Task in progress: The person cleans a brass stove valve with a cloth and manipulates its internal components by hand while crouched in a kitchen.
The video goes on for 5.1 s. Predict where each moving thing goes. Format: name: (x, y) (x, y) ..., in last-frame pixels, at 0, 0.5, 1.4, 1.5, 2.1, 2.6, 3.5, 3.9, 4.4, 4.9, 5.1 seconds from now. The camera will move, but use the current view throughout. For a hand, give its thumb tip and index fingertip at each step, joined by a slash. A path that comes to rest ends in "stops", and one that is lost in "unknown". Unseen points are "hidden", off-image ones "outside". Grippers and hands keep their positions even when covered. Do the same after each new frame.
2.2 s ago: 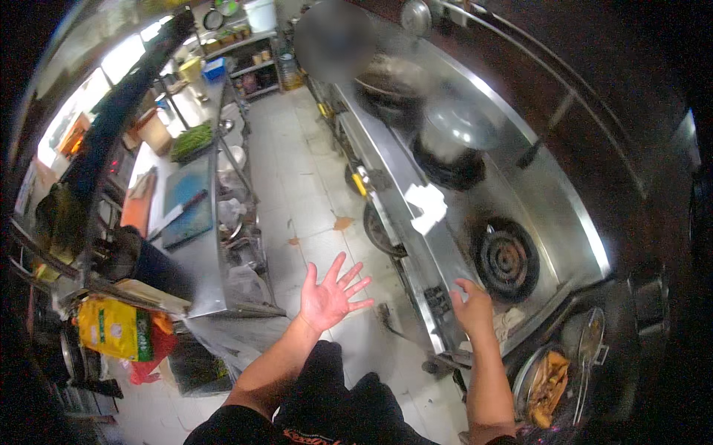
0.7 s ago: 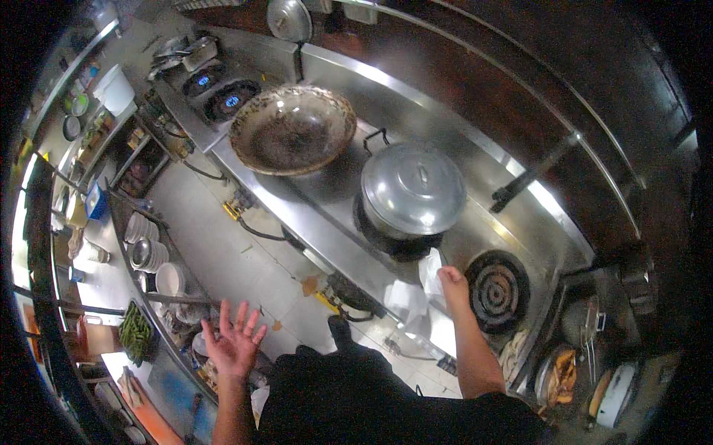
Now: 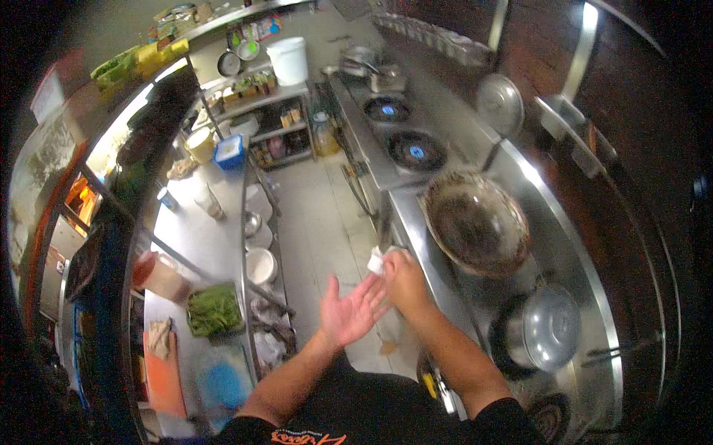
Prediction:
small white paper napkin: (378, 260) (296, 214) (284, 110) (285, 108) hidden hidden hidden hidden hidden (232, 143) hidden
left hand: (332, 279)/(379, 278) (258, 191)/(282, 179) (279, 102)/(289, 102) (275, 95)/(287, 97) (292, 72)/(300, 75) (259, 104)/(256, 104) (266, 84)/(264, 89) (265, 83)/(262, 89) (264, 118)/(262, 124) (233, 138)/(225, 151) (232, 109)/(227, 114)
right hand: (388, 264)/(385, 262) (304, 210)/(300, 205) (284, 107)/(282, 99) (285, 105)/(284, 100) (293, 73)/(294, 72) (367, 6)/(367, 6) outside outside (329, 13)/(327, 12) (306, 49)/(307, 50) (272, 68)/(272, 67)

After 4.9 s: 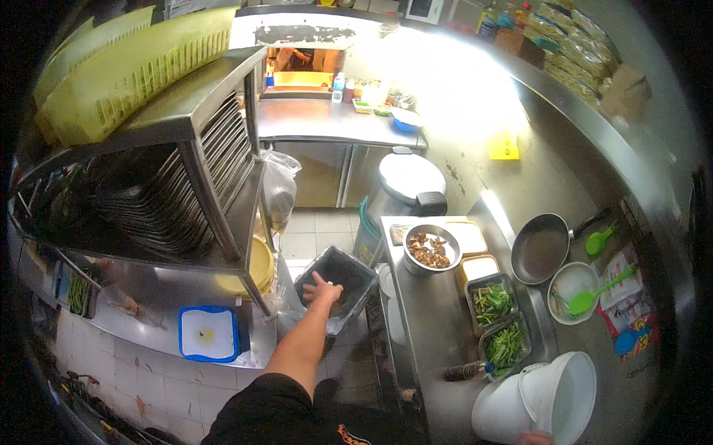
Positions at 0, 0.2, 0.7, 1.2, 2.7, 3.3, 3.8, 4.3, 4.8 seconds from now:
thin metal wire pin: hidden hidden (276, 325) (106, 376) hidden hidden hidden hidden hidden
left hand: (340, 288)/(316, 276) (365, 284)/(362, 273) (265, 350)/(261, 336) (101, 380)/(105, 375) unknown
right hand: (519, 443)/(518, 444) (451, 386)/(455, 385) (293, 349)/(293, 343) (116, 381)/(114, 377) unknown

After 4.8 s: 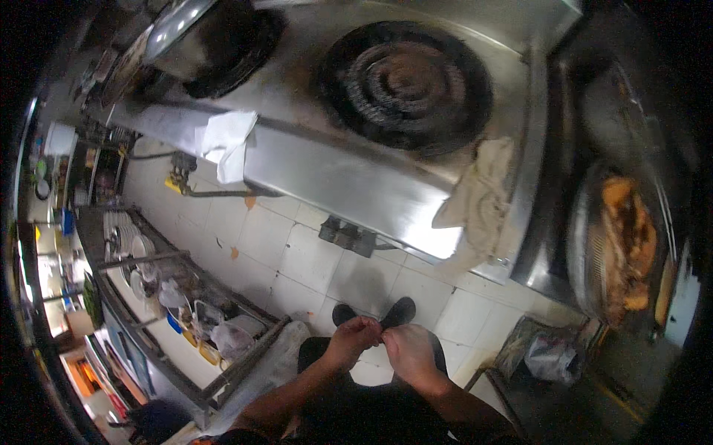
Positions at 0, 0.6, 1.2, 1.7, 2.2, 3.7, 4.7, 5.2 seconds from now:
white paper napkin: (221, 136) (221, 136) (232, 118) (221, 114) (160, 171) (312, 251) (321, 256) (314, 260)
brass gas valve with yellow fitting and hose: (351, 240) (351, 240) (351, 240) (351, 240) (351, 240) (321, 252) (341, 260) (338, 267)
left hand: (374, 329)/(375, 329) (300, 267)/(298, 263) (215, 129)/(213, 119) (219, 114)/(214, 114) (147, 185)/(146, 176) (298, 250)/(309, 239) (331, 261)/(321, 250) (318, 265)/(319, 248)
right hand: (387, 336)/(389, 336) (355, 257)/(356, 257) (333, 253)/(335, 253) (343, 244)/(344, 243) (349, 243)/(352, 242) (348, 276)/(349, 278) (356, 239)/(359, 237) (351, 244)/(354, 243)

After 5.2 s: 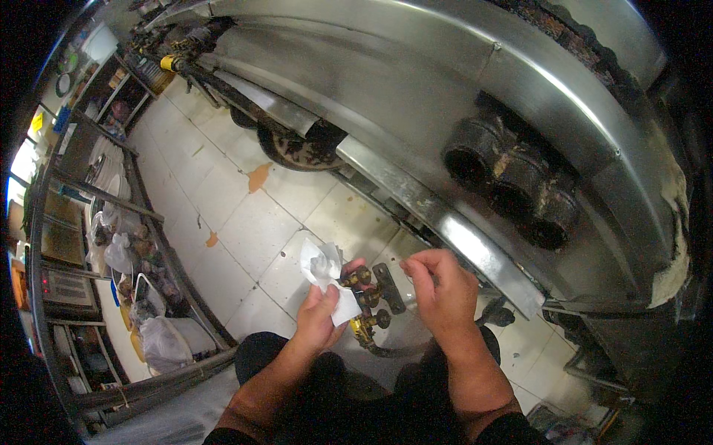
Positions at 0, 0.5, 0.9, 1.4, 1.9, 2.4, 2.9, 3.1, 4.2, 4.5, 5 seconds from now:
white paper napkin: (326, 276) (329, 273) (329, 274) (329, 274) (336, 274) (344, 271) (350, 270) (351, 268) (357, 272) stops
brass gas valve with yellow fitting and hose: (370, 298) (369, 300) (371, 302) (371, 301) (375, 298) (383, 293) (387, 292) (389, 288) stops
thin metal wire pin: (404, 274) (404, 281) (406, 281) (405, 280) (415, 284) (393, 270) (390, 271) (402, 269) hidden hidden (404, 265)
left hand: (335, 283)/(343, 258) (334, 284)/(347, 260) (334, 285)/(351, 262) (330, 281)/(357, 265) (344, 285)/(351, 264) (358, 285)/(359, 257) (364, 287)/(362, 258) (365, 286)/(363, 261) (373, 290)/(370, 267) stops
right hand: (412, 262)/(418, 261) (410, 268)/(415, 267) (410, 267)/(414, 265) (411, 267)/(416, 266) (395, 277)/(398, 271) (403, 268)/(404, 263) (400, 272)/(402, 268) (410, 265)/(412, 262) (410, 269)/(413, 267) stops

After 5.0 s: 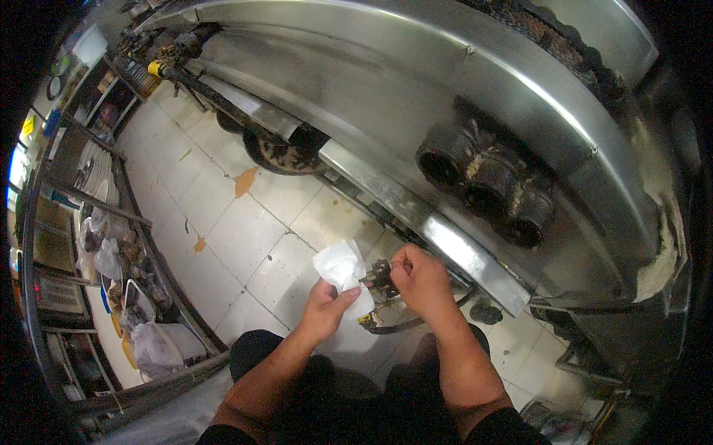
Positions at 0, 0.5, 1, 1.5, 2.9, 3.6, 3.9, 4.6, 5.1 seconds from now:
white paper napkin: (342, 271) (338, 270) (347, 275) (336, 285) (309, 263) (326, 276) (355, 271) (319, 277) (311, 279)
brass gas valve with yellow fitting and hose: (378, 289) (373, 290) (368, 313) (362, 284) (350, 285) (353, 297) (354, 303) (358, 291) (351, 300)
thin metal wire pin: (389, 266) hidden hidden hidden (401, 259) hidden hidden hidden hidden
left hand: (357, 290)/(355, 269) (351, 284)/(348, 261) (351, 284)/(353, 271) (333, 273)/(338, 262) (309, 261)/(335, 256) (327, 278)/(341, 270) (314, 274)/(336, 256) (315, 271)/(330, 263) (304, 263)/(338, 261)
right hand: (393, 273)/(394, 267) (395, 268)/(398, 264) (367, 276)/(370, 277) (388, 271)/(390, 269) (407, 268)/(410, 263) (340, 299)/(339, 293) (377, 274)/(379, 268) (404, 262)/(406, 260) (398, 270)/(404, 266)

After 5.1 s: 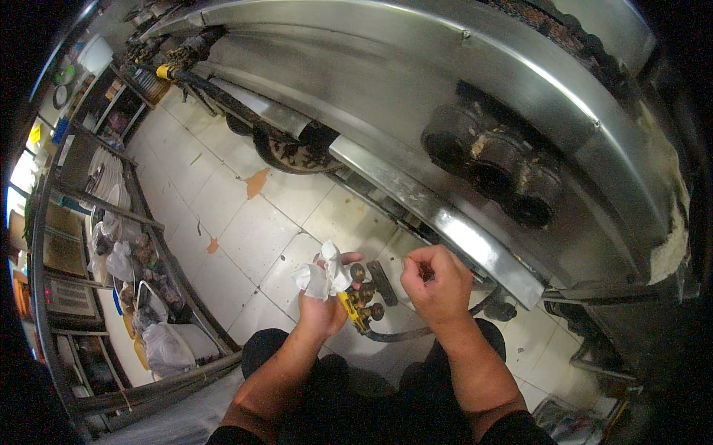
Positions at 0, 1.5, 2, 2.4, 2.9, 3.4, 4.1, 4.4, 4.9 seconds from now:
white paper napkin: (323, 275) (326, 274) (337, 275) (339, 272) stops
brass gas valve with yellow fitting and hose: (364, 295) (367, 295) (373, 292) (373, 286) (374, 287) (379, 288) (375, 291) stops
thin metal wire pin: hidden (395, 281) (391, 269) (388, 260) (387, 263) (394, 263) (392, 267) hidden hidden
left hand: (316, 258)/(351, 256) (322, 260)/(343, 253) (336, 267)/(351, 255) (342, 272)/(350, 258) (351, 279)/(349, 265) (355, 279)/(352, 265) (357, 280)/(352, 265) stops
right hand: (411, 263)/(417, 259) (400, 274)/(404, 266) (388, 271)/(390, 263) (392, 270)/(394, 263) (392, 270)/(394, 264) (400, 264)/(403, 259) (395, 269)/(397, 265) (397, 265)/(399, 259) (393, 265)/(395, 259)

